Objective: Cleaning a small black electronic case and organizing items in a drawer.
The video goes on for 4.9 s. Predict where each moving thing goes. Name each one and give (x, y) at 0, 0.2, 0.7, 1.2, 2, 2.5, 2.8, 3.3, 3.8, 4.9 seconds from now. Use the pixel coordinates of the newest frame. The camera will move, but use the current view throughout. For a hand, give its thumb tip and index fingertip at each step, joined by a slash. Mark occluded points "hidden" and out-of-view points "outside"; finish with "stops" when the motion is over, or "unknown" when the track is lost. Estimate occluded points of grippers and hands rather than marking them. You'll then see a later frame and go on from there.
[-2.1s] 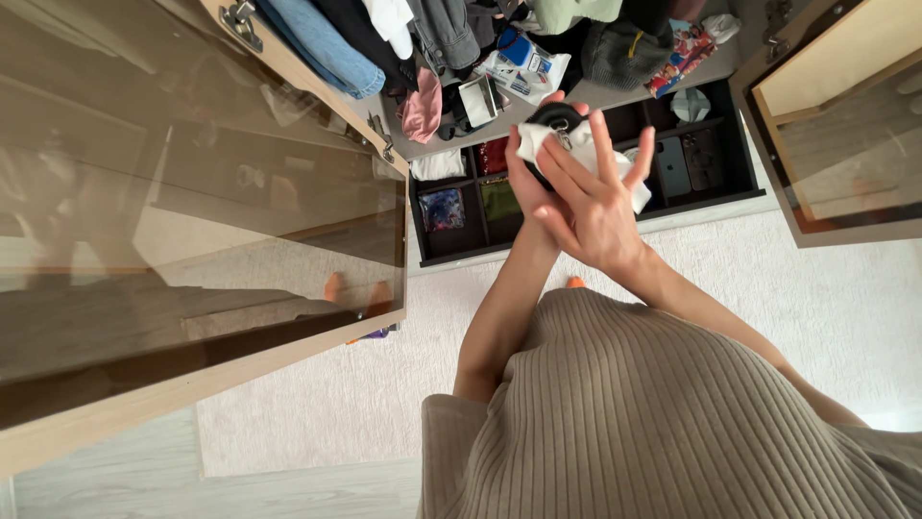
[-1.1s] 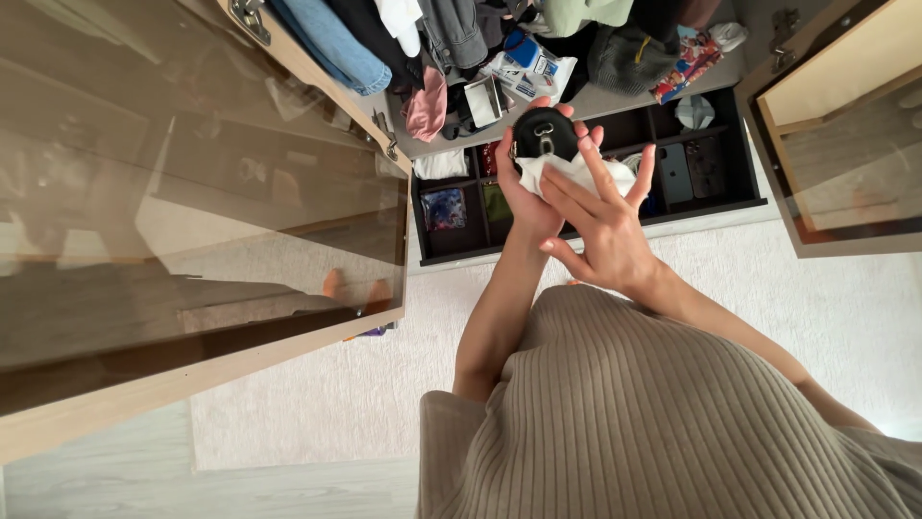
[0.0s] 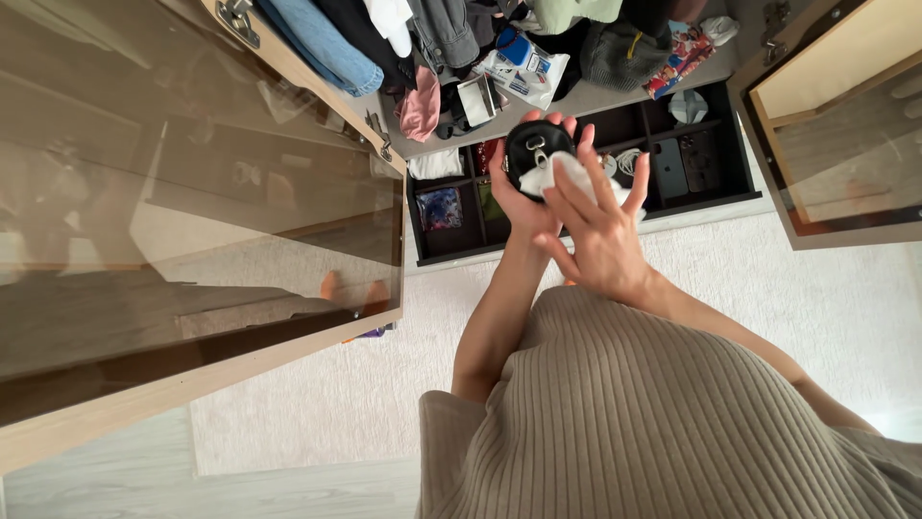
round black zip case: (540, 156) (542, 159) (537, 162) (541, 169) (546, 172) (549, 178) (549, 172) (542, 156) (542, 150) (540, 142)
white cleaning wipe: (568, 177) (565, 172) (559, 189) (571, 189) (574, 162) (571, 169) (570, 150) (570, 184) (561, 170) (550, 183)
left hand: (499, 143)/(537, 121) (503, 144)/(536, 114) (498, 153)/(532, 122) (504, 157)/(538, 133) (519, 140)/(544, 129) (525, 138)/(547, 130) (524, 135)/(547, 131) (505, 130)/(557, 108) (506, 132)/(552, 105) (504, 132)/(545, 103)
right hand: (538, 230)/(555, 191) (543, 218)/(555, 185) (538, 240)/(547, 202) (550, 226)/(553, 191) (577, 182)/(575, 159) (576, 166)/(556, 156) (574, 169)/(570, 158) (562, 206)/(561, 203) (544, 212)/(543, 172) (523, 220)/(529, 162)

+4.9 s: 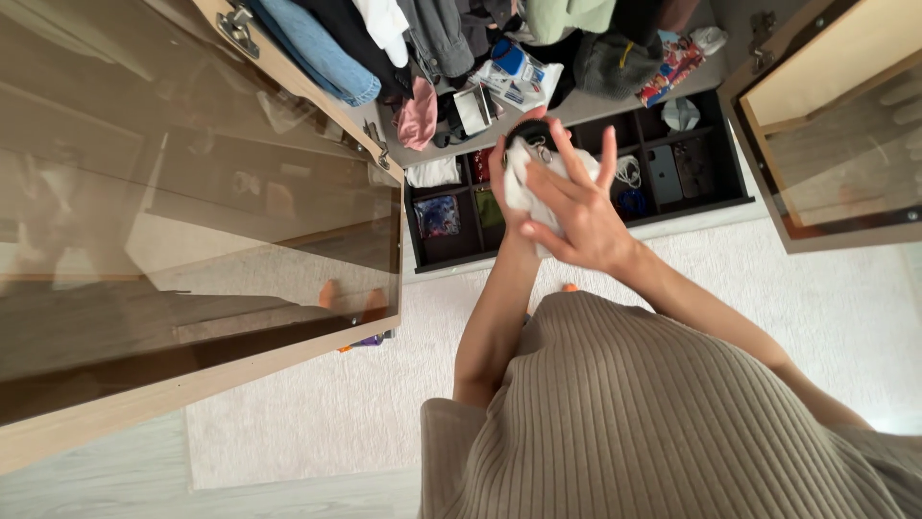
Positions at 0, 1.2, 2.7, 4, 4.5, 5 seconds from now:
white cleaning wipe: (545, 187) (558, 194) (573, 196) (560, 183) (554, 196) (567, 176)
left hand: (499, 139)/(539, 111) (505, 139)/(544, 114) (500, 140)/(518, 109) (505, 134)/(548, 114) (501, 146)/(538, 123) (499, 142)/(536, 118)
right hand: (519, 224)/(524, 167) (539, 243)/(546, 183) (590, 171)/(590, 148) (547, 226)/(532, 170) (553, 235)/(546, 180) (558, 217)/(552, 155)

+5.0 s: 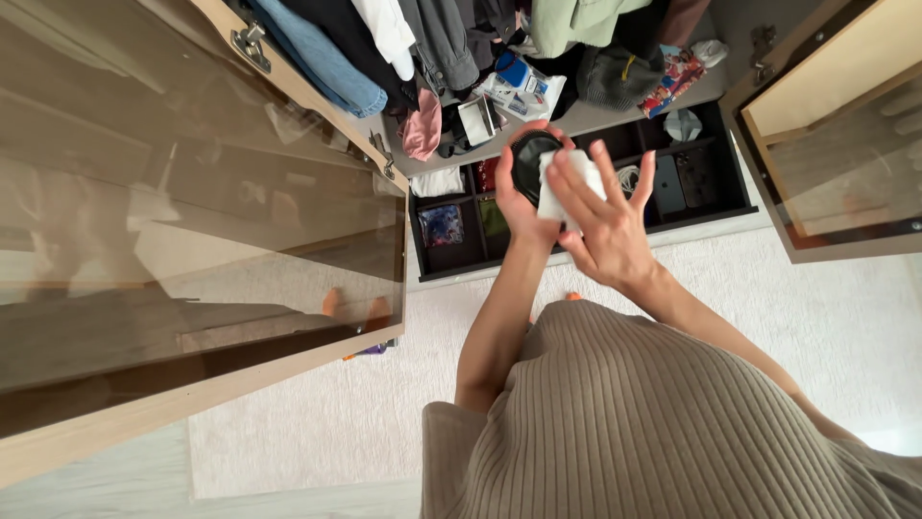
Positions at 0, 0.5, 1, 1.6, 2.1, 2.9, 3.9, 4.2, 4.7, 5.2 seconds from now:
round black zip case: (539, 166) (546, 168) (552, 167) (559, 160) (549, 173) (578, 188) (589, 173) (592, 167) (607, 160) (618, 154)
white cleaning wipe: (571, 185) (580, 176) (592, 178) (583, 178) (604, 213) (628, 199) (629, 189) (633, 189) (637, 194) (624, 206)
left hand: (503, 150)/(540, 127) (509, 149)/(543, 125) (517, 147)/(551, 121) (519, 159)/(550, 132) (508, 158)/(542, 131) (559, 169)/(573, 151) (568, 171)/(563, 177) (560, 172)/(562, 175) (560, 170)/(566, 176) (567, 173)/(573, 179)
right hand: (562, 226)/(556, 164) (552, 213)/(550, 149) (549, 207)/(540, 141) (546, 210)/(535, 154) (629, 177)/(623, 179) (600, 172)/(592, 150) (601, 167)/(603, 141) (607, 164)/(610, 137) (625, 153)/(626, 136) (646, 141)/(633, 133)

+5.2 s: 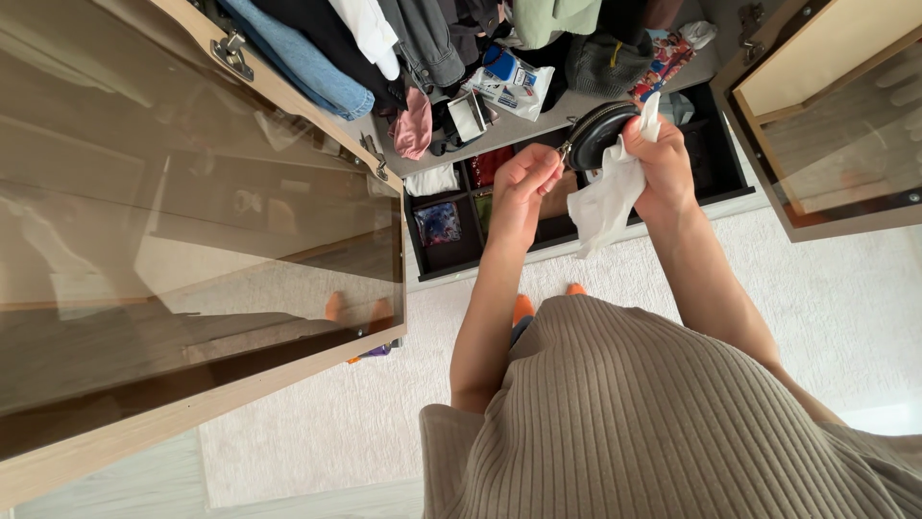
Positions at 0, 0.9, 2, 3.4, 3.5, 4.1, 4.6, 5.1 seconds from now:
round black zip case: (601, 136) (610, 135) (567, 197) (559, 169) (557, 159) (561, 134) (549, 125) (537, 137)
white cleaning wipe: (611, 187) (604, 197) (613, 240) (588, 206) (586, 202) (582, 176) (570, 170) (558, 181)
left hand: (551, 157)/(558, 163) (573, 173)/(580, 176) (556, 203)/(546, 190) (548, 184)/(546, 183) (547, 176)/(541, 174) (555, 155)/(541, 149) (541, 148)/(533, 138) (537, 165)/(532, 150)
right hand: (629, 120)/(615, 113) (637, 123)/(618, 125) (602, 197)/(592, 198) (573, 172)/(576, 170) (572, 170)/(579, 164) (572, 145)/(578, 139) (559, 142)/(572, 131) (548, 152)/(562, 140)

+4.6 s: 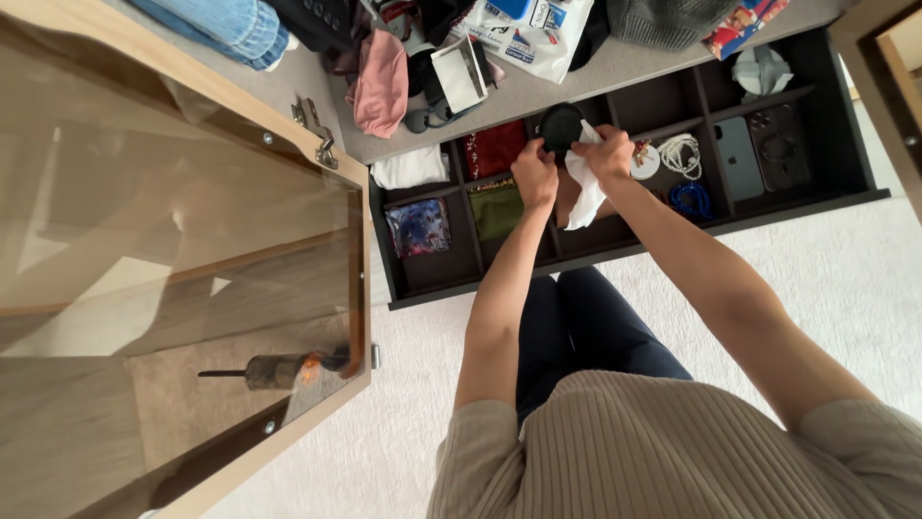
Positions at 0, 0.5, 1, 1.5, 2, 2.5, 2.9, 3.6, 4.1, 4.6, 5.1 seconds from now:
white cleaning wipe: (585, 179) (570, 189) (577, 188) (575, 185) (571, 189) (571, 193) (570, 192) (572, 201) (558, 189) (581, 188) (594, 195)
dark sunglasses: (429, 118) (429, 118) (429, 118) (429, 118) (433, 113) (438, 125) (444, 125) (481, 145) (501, 197) (539, 226) (549, 230)
left hand: (551, 151)/(543, 138) (545, 170)/(541, 152) (557, 172)/(550, 148) (454, 138)/(434, 125) (452, 130)/(423, 101) (450, 134)/(438, 115) (448, 129)/(445, 121) (492, 158)/(485, 146) (529, 165)/(520, 161) (553, 184)/(542, 173) (574, 186)/(574, 168)
right hand: (574, 145)/(590, 132) (559, 154)/(576, 140) (562, 151)/(579, 133) (567, 146)/(579, 134) (564, 147)/(571, 134) (557, 154)/(566, 140) (559, 155)/(566, 141) (574, 151)/(573, 157) (583, 153)/(578, 141) (592, 166)/(591, 135) (592, 153)/(593, 135)

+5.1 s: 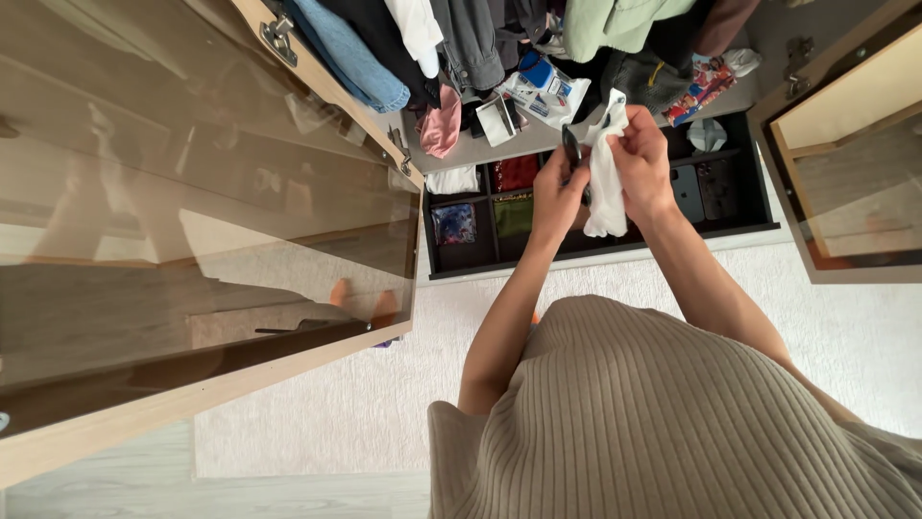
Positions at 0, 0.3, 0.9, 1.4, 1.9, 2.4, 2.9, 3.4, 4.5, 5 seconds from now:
white cleaning wipe: (605, 170) (613, 171) (612, 169) (618, 168) (620, 158) (613, 166) (605, 173) (596, 204) (592, 193) (590, 187)
dark sunglasses: (573, 156) (568, 173) (565, 168) (558, 165) (575, 169) (568, 169) (574, 177) (568, 193) (568, 185) (564, 180)
left hand: (588, 165)/(589, 151) (598, 174)/(599, 162) (599, 173)/(605, 170) (578, 162)/(592, 161) (595, 174)/(592, 167) (590, 178)/(592, 172) (585, 187)/(584, 178) (577, 200)/(578, 197) (571, 200)/(576, 189) (569, 192)/(572, 187)
right hand: (606, 133)/(608, 118) (614, 132)/(612, 120) (621, 129)/(621, 113) (634, 128)/(635, 114) (638, 114)/(640, 102) (630, 130)/(629, 124) (610, 132)/(615, 127) (593, 178)/(593, 174) (593, 168)/(593, 175) (594, 157)/(592, 151)

